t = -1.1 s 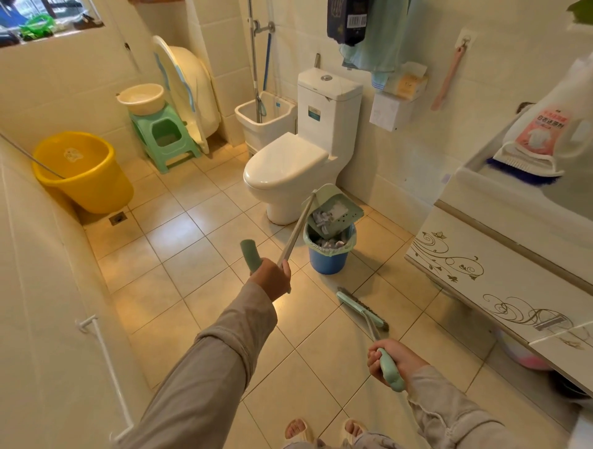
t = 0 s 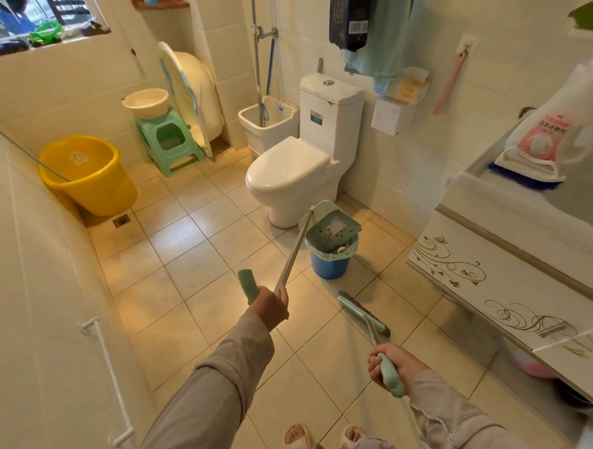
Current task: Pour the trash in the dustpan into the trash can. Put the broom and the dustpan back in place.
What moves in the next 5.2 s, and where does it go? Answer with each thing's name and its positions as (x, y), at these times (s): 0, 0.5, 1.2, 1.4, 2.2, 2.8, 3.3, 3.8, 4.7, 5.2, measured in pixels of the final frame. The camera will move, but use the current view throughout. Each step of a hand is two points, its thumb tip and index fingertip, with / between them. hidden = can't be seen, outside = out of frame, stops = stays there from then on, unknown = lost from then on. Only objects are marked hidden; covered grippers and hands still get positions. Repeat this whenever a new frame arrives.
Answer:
green long-handled dustpan: (331, 228) (329, 221) (279, 305) (271, 338) (269, 370) (220, 351) (155, 296) (116, 238) (114, 146) (134, 126)
green broom with metal shaft: (370, 325) (373, 326) (366, 330) (367, 329) (343, 353) (283, 323) (248, 289) (195, 221) (162, 170) (170, 132)
left hand: (268, 300)/(293, 285) (268, 305)/(273, 277) (226, 332)/(218, 333) (231, 355)/(221, 356) (224, 392)/(216, 396) (160, 349)/(153, 356) (96, 308)/(91, 316) (59, 249)/(55, 256) (79, 141)/(75, 145) (111, 118)/(109, 121)
right hand: (367, 357)/(376, 356) (375, 354)/(383, 355) (361, 361)/(361, 366) (365, 350)/(366, 353) (364, 356)/(367, 356) (308, 334)/(311, 328) (260, 302)/(256, 299) (209, 227)/(206, 221) (170, 177)/(167, 170) (178, 136)/(176, 130)

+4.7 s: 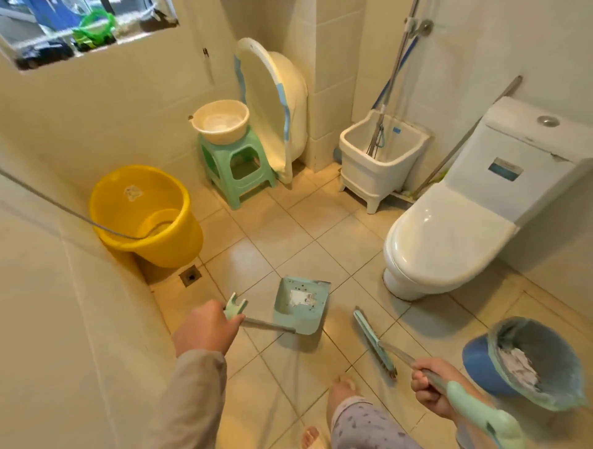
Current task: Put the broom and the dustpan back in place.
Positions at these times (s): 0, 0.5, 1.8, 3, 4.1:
green long-handled dustpan: (301, 306) (293, 229) (337, 133) (399, 103) (429, 95)
green broom with metal shaft: (387, 347) (350, 237) (349, 143) (424, 96) (457, 90)
left hand: (243, 304)/(228, 303) (255, 216)/(247, 216) (339, 105)/(341, 104) (436, 81)/(435, 87) (444, 79)/(455, 81)
right hand: (410, 369)/(418, 368) (367, 246)/(374, 243) (351, 154)/(357, 149) (441, 84)/(436, 94) (487, 75)/(476, 74)

